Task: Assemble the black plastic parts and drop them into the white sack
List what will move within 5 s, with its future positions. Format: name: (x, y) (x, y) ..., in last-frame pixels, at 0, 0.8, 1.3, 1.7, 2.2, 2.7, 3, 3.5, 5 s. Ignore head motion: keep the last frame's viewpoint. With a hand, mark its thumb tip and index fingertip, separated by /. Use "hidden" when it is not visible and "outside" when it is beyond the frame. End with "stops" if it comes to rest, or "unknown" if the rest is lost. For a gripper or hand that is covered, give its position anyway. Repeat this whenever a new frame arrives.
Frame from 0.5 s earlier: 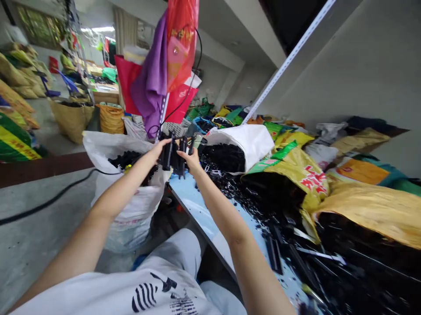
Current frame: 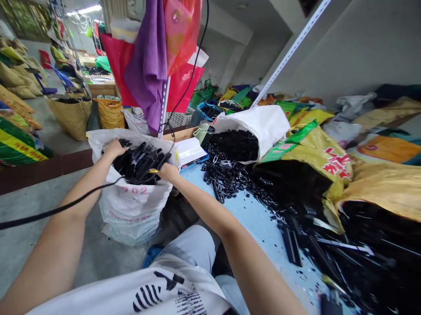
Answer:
black plastic channel piece: hidden (185, 195) (226, 191) (262, 200) (230, 225) (234, 225) (261, 243) (268, 240) (241, 234)
short black plastic lever: hidden hidden hidden hidden hidden hidden (245, 223) (259, 234) hidden
right hand: (149, 172)/(159, 169) (187, 201)/(185, 192) (235, 191)/(233, 193) (271, 209)/(264, 210) (293, 232)/(299, 228) (262, 243)/(261, 231) (267, 231)/(260, 222) (273, 238)/(268, 224) (268, 274)/(272, 276)

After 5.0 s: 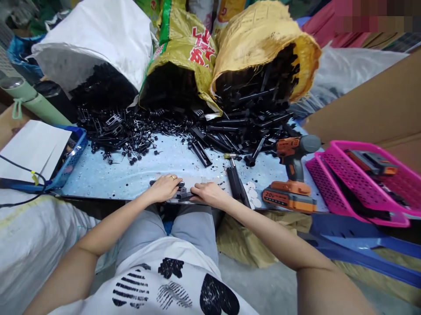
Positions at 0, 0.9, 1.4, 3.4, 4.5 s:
black plastic channel piece: (164, 184) (163, 187) (169, 182) (192, 210) (167, 152)
long black plastic arm: (189, 192) (201, 185) (194, 182) (205, 208) hidden
left hand: (178, 187)/(183, 181) (184, 190)/(180, 181) (156, 153)/(158, 154) (174, 218)/(187, 188) (104, 153)/(98, 153)
right hand: (190, 200)/(195, 195) (187, 189)/(191, 185) (182, 140)/(180, 138) (171, 190)/(170, 180) (191, 177)/(195, 173)

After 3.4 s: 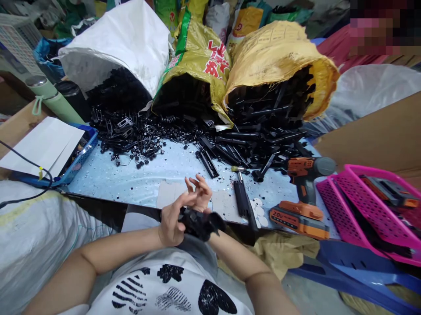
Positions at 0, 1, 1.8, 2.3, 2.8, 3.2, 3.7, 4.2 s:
black plastic channel piece: (197, 223) (174, 158) stops
black plastic channel piece: hidden (189, 182) (182, 188) (181, 179) (183, 184) (181, 188) (183, 201) (172, 194)
short black plastic lever: hidden hidden (99, 197) (127, 185) (170, 186) (177, 186) hidden hidden
left hand: (181, 232)/(196, 201) (113, 154)/(107, 153) (147, 180)/(150, 173) (134, 188)/(134, 181) (172, 190)/(176, 178) (174, 188)/(180, 178) (178, 201)/(189, 194) (183, 194)/(182, 180)
right hand: (177, 200)/(176, 188) (197, 187)/(201, 183) (179, 192)/(177, 182) (176, 184)/(174, 172) (178, 191)/(175, 175) (176, 193)/(179, 175) (228, 154)/(230, 146) (229, 140)/(227, 137)

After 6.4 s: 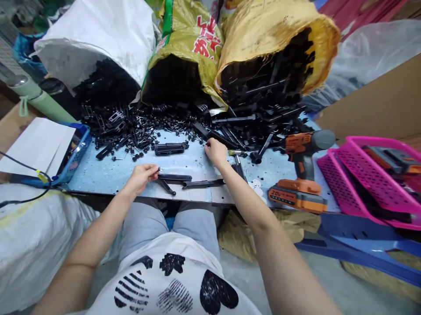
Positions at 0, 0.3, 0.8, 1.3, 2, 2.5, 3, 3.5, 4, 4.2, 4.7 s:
small hammer: (239, 166) (239, 166) (239, 166) (237, 173) (228, 163) (210, 182) (246, 175) stops
black plastic channel piece: (175, 178) (175, 178) (175, 178) (177, 179) (178, 172) (179, 173) (179, 174) (189, 232) (195, 200) (170, 155) (165, 152)
long black plastic arm: (203, 184) (203, 184) (191, 186) (191, 179) (191, 179) (191, 179) (191, 179) (202, 233) (200, 199) hidden hidden
black plastic channel piece: hidden hidden hidden hidden hidden hidden hidden hidden hidden (197, 129) (187, 169)
left hand: (163, 167)/(161, 169) (158, 172)/(156, 174) (160, 179)/(162, 174) (171, 184)/(178, 176) (176, 177)/(183, 172) (176, 178)/(184, 172) (182, 186)/(181, 170) (180, 213)/(180, 210) (189, 210)/(196, 184) (183, 165)/(181, 149) (104, 152)/(100, 155)
right hand: (207, 146)/(207, 143) (201, 158)/(201, 156) (191, 176)/(190, 180) (234, 183)/(242, 178) (237, 173)/(237, 183) (221, 204)/(225, 212) (221, 181)/(231, 169) (213, 225)/(216, 216) unknown

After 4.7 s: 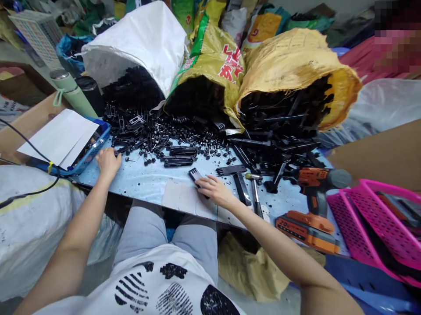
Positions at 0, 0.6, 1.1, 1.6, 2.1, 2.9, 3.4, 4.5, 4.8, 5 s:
black plastic channel piece: (199, 181) (197, 188) (198, 185) (189, 193) (183, 189) (178, 190) (177, 190) (183, 186) stops
short black plastic lever: (118, 151) (188, 179) (194, 179) hidden hidden hidden hidden (171, 195) stops
long black plastic arm: hidden hidden hidden (254, 141) (218, 177) (205, 203) (206, 195) (209, 197) (209, 197) (203, 197)
left hand: (120, 150)/(115, 152) (188, 182)/(191, 171) (190, 185)/(195, 173) (182, 191)/(189, 180) (188, 193)/(191, 183) (196, 209)/(194, 190) (194, 202)/(192, 188) (170, 179)/(164, 180) (171, 181)/(166, 180) (171, 181)/(167, 176)
right hand: (202, 190)/(195, 189) (196, 178)/(192, 168) (192, 188)/(194, 171) (227, 147)/(227, 143) (217, 181)/(220, 178) (202, 208)/(202, 202) (203, 199)/(206, 195) (209, 176)/(206, 174) (202, 187)/(199, 186) (200, 188)/(196, 189)

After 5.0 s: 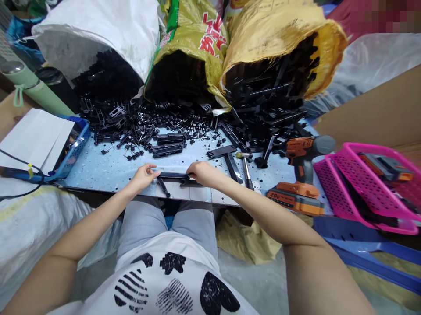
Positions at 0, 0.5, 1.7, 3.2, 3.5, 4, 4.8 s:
black plastic channel piece: (174, 176) (176, 177) (169, 155) (165, 155) stops
black plastic channel piece: hidden hidden (198, 122) (182, 181) (186, 172) (191, 170) (184, 167)
short black plastic lever: hidden hidden hidden (172, 171) (178, 174) (177, 168) (180, 165)
left hand: (162, 172)/(157, 168) (179, 187)/(182, 176) (165, 151)/(165, 141) (174, 177)/(175, 165) (174, 180)/(179, 169) (176, 177)/(181, 164) (175, 170)/(181, 158)
right hand: (191, 175)/(188, 176) (193, 187)/(200, 176) (193, 120)/(198, 122) (181, 167)/(175, 159) (183, 177)/(178, 163) (184, 174)/(181, 156) (183, 172)/(182, 153)

